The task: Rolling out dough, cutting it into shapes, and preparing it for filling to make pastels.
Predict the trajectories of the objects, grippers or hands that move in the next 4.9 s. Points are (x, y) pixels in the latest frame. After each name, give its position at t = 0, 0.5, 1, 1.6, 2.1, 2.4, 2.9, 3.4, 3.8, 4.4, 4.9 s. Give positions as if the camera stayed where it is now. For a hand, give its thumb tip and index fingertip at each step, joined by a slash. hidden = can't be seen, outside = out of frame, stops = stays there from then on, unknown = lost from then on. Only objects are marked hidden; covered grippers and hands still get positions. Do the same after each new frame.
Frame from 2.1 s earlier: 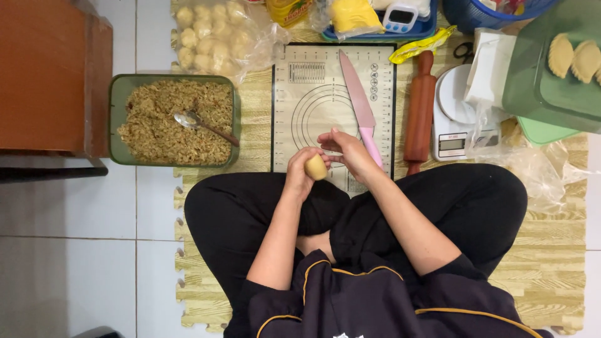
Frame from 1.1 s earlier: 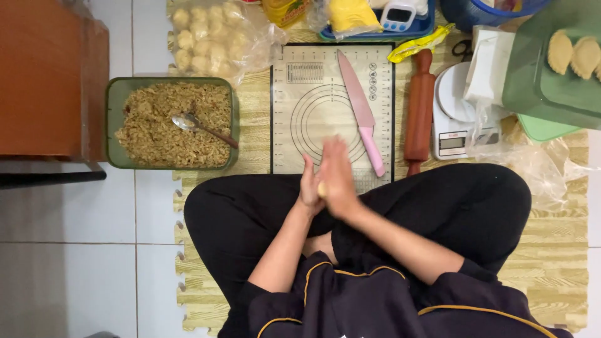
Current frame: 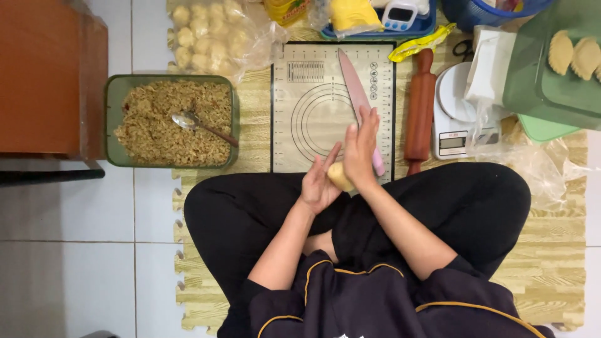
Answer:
pink kitchen knife: (361, 106) (361, 106) (361, 106) (341, 93) (310, 105) (350, 90) (347, 75) (351, 72) (354, 91) (353, 94) (349, 71)
pale yellow dough piece: (341, 176) (335, 159) (303, 120) (304, 119) (302, 119) (303, 117) hidden hidden hidden (302, 133) hidden
left hand: (317, 154)/(339, 143) (337, 154)/(339, 145) (321, 128)/(298, 110) (318, 128)/(301, 113) (315, 130)/(297, 111) (319, 120)/(301, 112) (337, 93)/(318, 72) (343, 80)/(320, 59) (331, 134)/(307, 109) (324, 154)/(298, 129) (331, 88)/(297, 72)
right hand: (353, 125)/(362, 105) (367, 113)/(347, 112) (372, 136)/(382, 117) (347, 131)/(348, 104) (327, 140)/(325, 124) (352, 118)/(356, 106) (349, 110)/(350, 99) (350, 108)/(351, 96) (348, 115)/(356, 101) (350, 120)/(357, 107) (345, 110)/(352, 97)

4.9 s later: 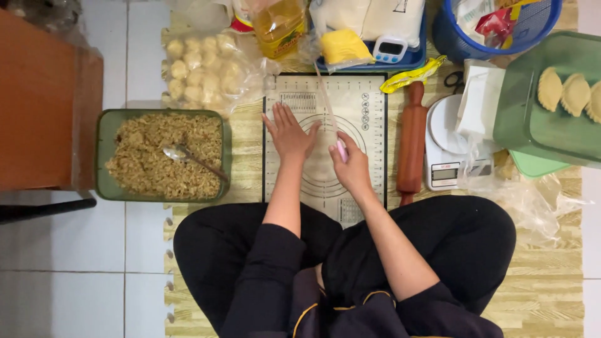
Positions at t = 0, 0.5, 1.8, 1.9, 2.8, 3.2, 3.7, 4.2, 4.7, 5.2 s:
pink kitchen knife: (332, 115) (330, 119) (330, 124) (331, 123) (327, 122) (330, 121) (330, 133) (327, 142) (323, 158) (315, 159)
pale yellow dough piece: hidden hidden (282, 151) (285, 148) (294, 145) (301, 147) (295, 131) (300, 149) (304, 165) (304, 162)
left hand: (318, 122)/(285, 106) (319, 153)/(288, 129) (288, 168)/(264, 150) (300, 159)/(276, 139) (295, 156)/(289, 142) (311, 160)/(298, 138) (295, 106)/(268, 97) (318, 154)/(290, 130) (305, 180)/(283, 149) (301, 175)/(299, 155)
right hand: (330, 147)/(337, 133) (329, 149)/(336, 133) (333, 154)/(338, 140) (333, 153)/(338, 139) (329, 152)/(335, 139) (331, 150)/(337, 138) (331, 156)/(332, 142) (336, 169)/(339, 163) (336, 187)/(338, 174) (333, 186)/(332, 176)

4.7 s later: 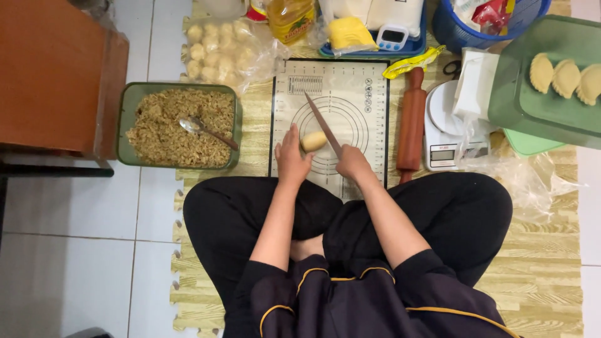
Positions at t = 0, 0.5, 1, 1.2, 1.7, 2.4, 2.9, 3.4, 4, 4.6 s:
pink kitchen knife: (332, 139) (324, 139) (335, 128) (333, 134) (333, 130) (325, 140) (325, 138) (326, 128) stops
left hand: (314, 156)/(295, 125) (310, 153)/(309, 133) (316, 148)/(313, 125) (323, 143)/(312, 128) (320, 145)/(319, 130) (318, 149)/(313, 131) (312, 153)/(288, 138) (317, 152)/(288, 128) (329, 155)/(292, 128) (317, 149)/(299, 131)
right hand: (343, 165)/(344, 155) (340, 164)/(339, 156) (342, 155)/(346, 140) (341, 155)/(344, 143) (339, 156)/(343, 145) (335, 167)/(335, 155) (332, 169)/(336, 154) (334, 155)/(335, 143) (330, 155)/(335, 145) (335, 149)/(338, 143)

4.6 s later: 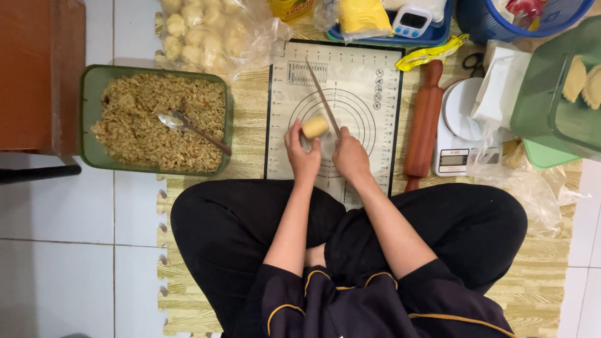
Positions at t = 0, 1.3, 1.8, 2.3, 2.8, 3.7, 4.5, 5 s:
pink kitchen knife: (332, 117) (315, 124) (319, 133) (319, 134) stops
left hand: (319, 141)/(299, 120) (315, 147)/(298, 122) (314, 149)/(298, 125) (314, 149)/(298, 128) (294, 123)/(282, 122) (309, 103)/(271, 111) (308, 105)/(263, 114) (306, 107)/(263, 113)
right hand: (339, 144)/(342, 135) (328, 152)/(329, 155) (329, 156)/(332, 158) (330, 158)/(333, 158) (330, 159)/(333, 158) (334, 161)/(337, 154) stops

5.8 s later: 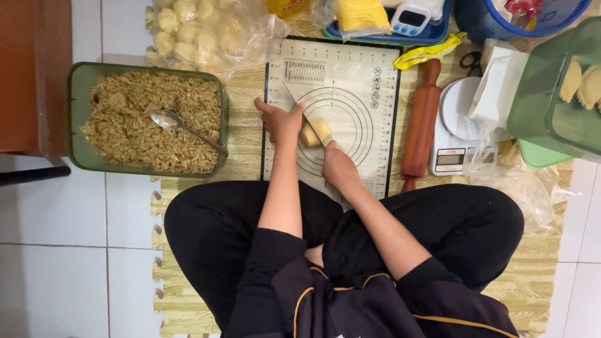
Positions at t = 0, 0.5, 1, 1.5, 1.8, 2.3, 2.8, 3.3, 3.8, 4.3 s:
pink kitchen knife: (317, 134) (322, 123) (336, 121) (327, 127) (324, 128) (325, 127) (319, 112) (312, 121) (316, 131) (316, 134)
thick spiral dough slice: hidden (329, 121) (361, 119) stops
left hand: (300, 103)/(258, 100) (309, 130)/(303, 120) (322, 140)/(314, 111) (327, 141)/(306, 108) (324, 139)/(318, 119) (314, 134)/(301, 125) (316, 133)/(306, 128) (315, 133)/(305, 129) (313, 136)/(305, 130) (304, 122)/(288, 123)
right hand: (331, 161)/(331, 156) (333, 153)/(332, 146) (341, 148)/(342, 150) (335, 154)/(337, 152) (334, 155)/(336, 152) (336, 156)/(336, 146) (331, 148)/(332, 141) (326, 151)/(328, 149) (326, 153)/(329, 150) (327, 157)/(330, 150)

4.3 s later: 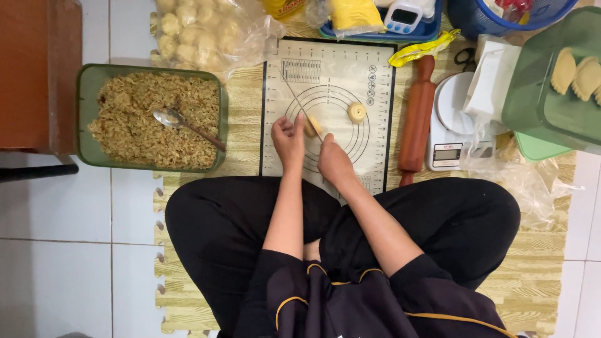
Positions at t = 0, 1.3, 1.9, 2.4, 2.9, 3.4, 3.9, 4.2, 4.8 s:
pink kitchen knife: (315, 130) (313, 130) (311, 129) (344, 121) (389, 133) (366, 121) (368, 117) stops
pale yellow dough piece: (311, 127) (309, 130) (308, 129) (299, 128) (298, 134) (294, 128) hidden hidden hidden
left hand: (302, 117)/(287, 119) (302, 110)/(277, 105) (297, 114)/(284, 112) (294, 138)/(285, 125) (309, 151)/(290, 123) (309, 135)/(291, 117) (317, 143)/(314, 124) (323, 138)/(318, 106) (325, 131)/(321, 110)
right hand: (325, 152)/(328, 145) (324, 156)/(325, 147) (323, 153)/(327, 139) (340, 138)/(342, 140) (380, 139)/(383, 134) (360, 128)/(361, 124) stops

